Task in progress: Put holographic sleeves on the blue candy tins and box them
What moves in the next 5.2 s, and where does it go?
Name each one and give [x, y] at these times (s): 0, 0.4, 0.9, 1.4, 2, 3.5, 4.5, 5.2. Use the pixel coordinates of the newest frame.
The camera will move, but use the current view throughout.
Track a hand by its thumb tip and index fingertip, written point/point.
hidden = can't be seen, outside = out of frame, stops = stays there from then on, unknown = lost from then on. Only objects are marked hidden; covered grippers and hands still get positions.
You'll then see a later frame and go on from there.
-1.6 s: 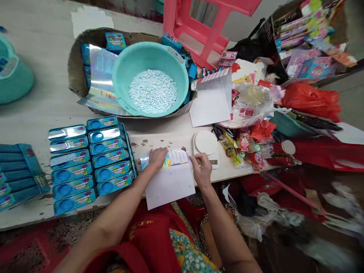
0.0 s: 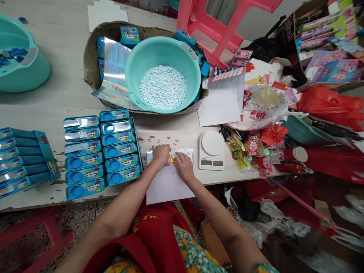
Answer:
white backing sheet with holographic stickers: [169, 180] [168, 172] [173, 171] [173, 171] [173, 171] [173, 175] [166, 184] [166, 184]
holographic sticker strip: hidden [182, 159] [159, 179] [52, 170] [75, 168] [81, 162] stops
holographic sticker strip: hidden hidden hidden hidden hidden hidden [64, 191] [80, 176]
left hand: [167, 150]/[169, 152] [172, 144]/[174, 143] [151, 184]/[152, 189] [22, 178]/[29, 176] [58, 172]/[67, 166] [166, 147]/[165, 148] [31, 213]/[42, 201] [55, 195]/[66, 178]
right hand: [175, 161]/[174, 159] [188, 161]/[189, 163] [164, 180]/[167, 181] [58, 169]/[69, 174] [75, 160]/[82, 156] [170, 160]/[170, 152] [58, 202]/[69, 201] [67, 192]/[68, 179]

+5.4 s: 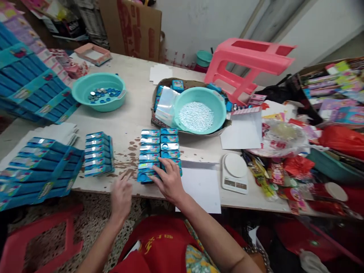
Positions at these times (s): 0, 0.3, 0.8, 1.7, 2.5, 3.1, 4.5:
white backing sheet with holographic stickers: [200, 187] [201, 186] [200, 189] [201, 189] [195, 193] stops
holographic sticker strip: hidden hidden hidden [217, 176] [145, 195] [138, 179] [141, 177]
right hand: [159, 177]/[158, 167] [200, 166]/[198, 162] [199, 175]/[198, 167] [224, 177]/[225, 179] [151, 194]/[154, 197] [144, 176]/[148, 181] [148, 175]/[150, 178]

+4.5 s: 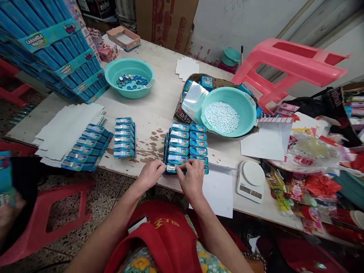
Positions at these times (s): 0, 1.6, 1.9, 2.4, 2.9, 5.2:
display box of blue candy tins: [178, 148] hidden hidden hidden [174, 147] [116, 131]
holographic sticker strip: [172, 168] hidden hidden hidden hidden [108, 149]

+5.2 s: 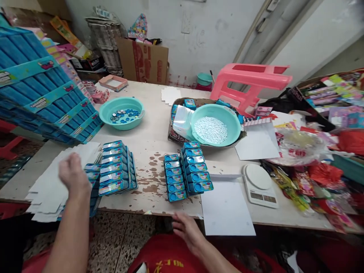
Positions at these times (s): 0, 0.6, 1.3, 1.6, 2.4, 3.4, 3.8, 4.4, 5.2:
white backing sheet with holographic stickers: [226, 206] [226, 206] [231, 206] [232, 213] [237, 212] [235, 203] [250, 198] stops
holographic sticker strip: hidden hidden hidden hidden hidden [225, 190] [242, 182] [208, 191] [201, 188]
left hand: [77, 158]/[74, 153] [196, 209]/[194, 214] [221, 188]/[221, 181] [217, 189]/[215, 184] [219, 196]/[219, 194] [216, 184]/[216, 184] [244, 179]/[241, 177] [211, 189]/[209, 193] [198, 188]/[197, 186]
right hand: [177, 213]/[175, 214] [220, 216]/[218, 211] [227, 204]/[225, 194] [232, 226]/[229, 209] [250, 245]/[249, 243] [230, 189]/[230, 191] [252, 181]/[252, 183] [218, 189]/[220, 191] [212, 186]/[214, 187]

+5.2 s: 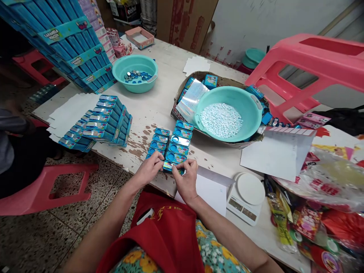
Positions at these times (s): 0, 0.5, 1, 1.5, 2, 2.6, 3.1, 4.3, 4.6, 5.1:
holographic sticker strip: hidden hidden hidden hidden hidden [221, 179] [172, 160] [170, 155] [173, 155] [174, 155]
left hand: [163, 163]/[164, 162] [171, 179]/[164, 162] [195, 192]/[200, 187] [190, 172]/[191, 172] [192, 170]/[192, 173] [219, 174]/[220, 175] [171, 157]/[172, 155] [161, 153]/[164, 149] [170, 151]/[173, 152] [173, 150]/[172, 154]
right hand: [176, 167]/[178, 169] [182, 165]/[187, 161] [203, 178]/[203, 170] [200, 189]/[200, 181] [196, 183]/[194, 177] [225, 180]/[227, 183] [182, 159]/[182, 162] [179, 155]/[177, 149] [178, 154]/[178, 153] [180, 152]/[180, 152]

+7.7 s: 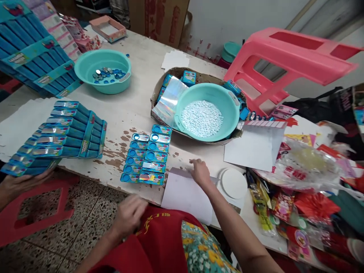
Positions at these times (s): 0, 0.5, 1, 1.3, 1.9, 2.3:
white backing sheet with holographic stickers: [188, 196] [187, 197] [190, 198] [190, 199] [189, 201] [192, 210]
left hand: [145, 201]/[147, 207] [174, 177]/[177, 175] [173, 175]/[177, 173] [173, 176]/[177, 173] [176, 172]/[179, 171] [183, 181]/[183, 186]
right hand: [188, 169]/[190, 164] [189, 183]/[189, 178] [178, 186]/[176, 179] [178, 185]/[177, 174] [196, 183]/[198, 186] [193, 179]/[194, 181]

